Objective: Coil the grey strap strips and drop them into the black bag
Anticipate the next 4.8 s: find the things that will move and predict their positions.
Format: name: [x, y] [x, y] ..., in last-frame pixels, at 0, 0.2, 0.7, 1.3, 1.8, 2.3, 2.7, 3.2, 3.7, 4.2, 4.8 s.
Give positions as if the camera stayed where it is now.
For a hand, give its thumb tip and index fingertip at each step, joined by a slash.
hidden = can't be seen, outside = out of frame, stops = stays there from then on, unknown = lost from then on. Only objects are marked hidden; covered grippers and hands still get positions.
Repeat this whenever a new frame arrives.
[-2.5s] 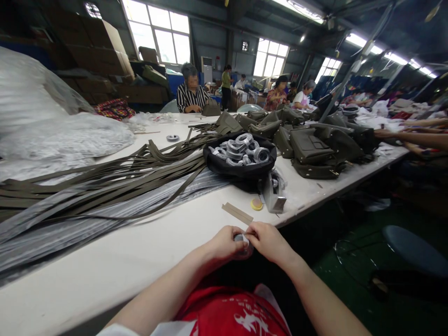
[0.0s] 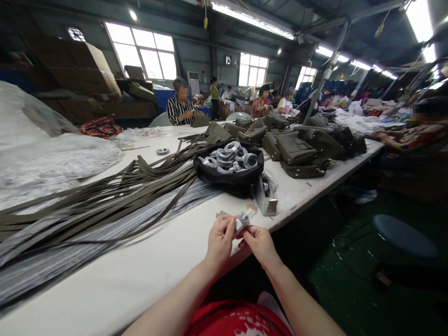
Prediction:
coiled grey strap: [242, 223] [243, 230] [234, 253] [236, 168] hidden hidden hidden hidden hidden hidden hidden
grey plastic-sleeved strap: hidden hidden hidden hidden hidden hidden [153, 211] [153, 213] [224, 243] [223, 263] [253, 251]
olive green strap: [168, 208] [168, 208] [168, 208] [168, 208] [163, 212] [116, 214] hidden hidden hidden hidden hidden
left hand: [237, 223]/[243, 221] [233, 222]/[241, 223] [232, 225]/[231, 223] [201, 217]/[210, 217] [172, 215]/[170, 211] [130, 208]/[129, 201] [153, 205]/[152, 204] [158, 210]/[152, 208] [225, 258]/[223, 263] [199, 202]/[210, 205] [226, 219]/[235, 228]
right hand: [237, 230]/[236, 237] [238, 236]/[237, 246] [233, 247]/[229, 236] [235, 178]/[236, 166] [230, 231]/[229, 230] [241, 247]/[241, 250] [236, 253]/[237, 257] [238, 256]/[239, 263] [230, 233]/[226, 235] [244, 293]/[234, 297] [280, 246]/[271, 229]

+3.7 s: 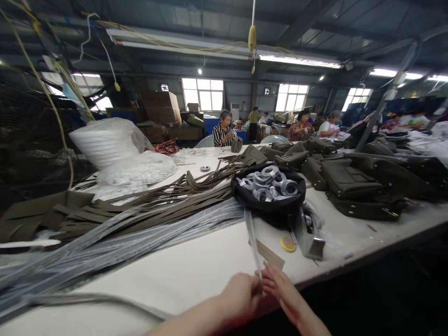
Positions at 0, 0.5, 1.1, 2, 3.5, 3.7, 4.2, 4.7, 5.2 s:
grey plastic-sleeved strap: [258, 275] [257, 301] [294, 299] [272, 263] [274, 269] [274, 281] [287, 260] [274, 252] [264, 258]
left hand: [257, 295]/[256, 302] [235, 222]/[246, 228] [265, 248]/[273, 262] [274, 255]/[293, 270] [252, 233]/[269, 262] [267, 268]/[263, 300] [275, 255]/[278, 264] [268, 248]/[273, 249] [255, 226]/[264, 238]
right hand: [265, 265]/[259, 267] outside [333, 306]/[317, 276] unknown

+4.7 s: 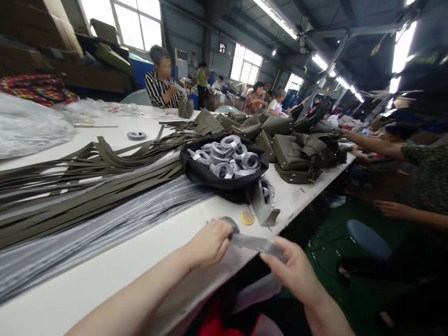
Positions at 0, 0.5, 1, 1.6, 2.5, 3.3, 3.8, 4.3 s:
grey plastic-sleeved strap: [242, 240] [231, 254] [262, 275] [248, 266] [262, 274] [224, 242] [257, 287] [256, 266]
left hand: [235, 237]/[239, 237] [222, 221]/[235, 235] [267, 291]/[246, 304] [257, 282]/[240, 281] [262, 273]/[257, 309] [230, 231]/[235, 235] [262, 298]/[235, 309] [246, 255]/[262, 256]
right hand: [260, 254]/[261, 258] [217, 288]/[215, 288] [306, 275]/[300, 272] [291, 305]/[276, 318] [287, 277]/[283, 261] [234, 335]/outside [267, 299]/[265, 303] [258, 280]/[237, 276]

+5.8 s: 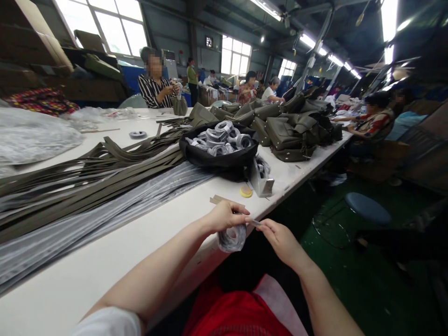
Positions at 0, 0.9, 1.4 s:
grey plastic-sleeved strap: [232, 234] [257, 207] [245, 232]
left hand: [252, 221]/[249, 219] [252, 209]/[248, 217] [252, 216]/[258, 203]
right hand: [262, 226]/[258, 232] [257, 218]/[255, 220] [245, 241]/[245, 232]

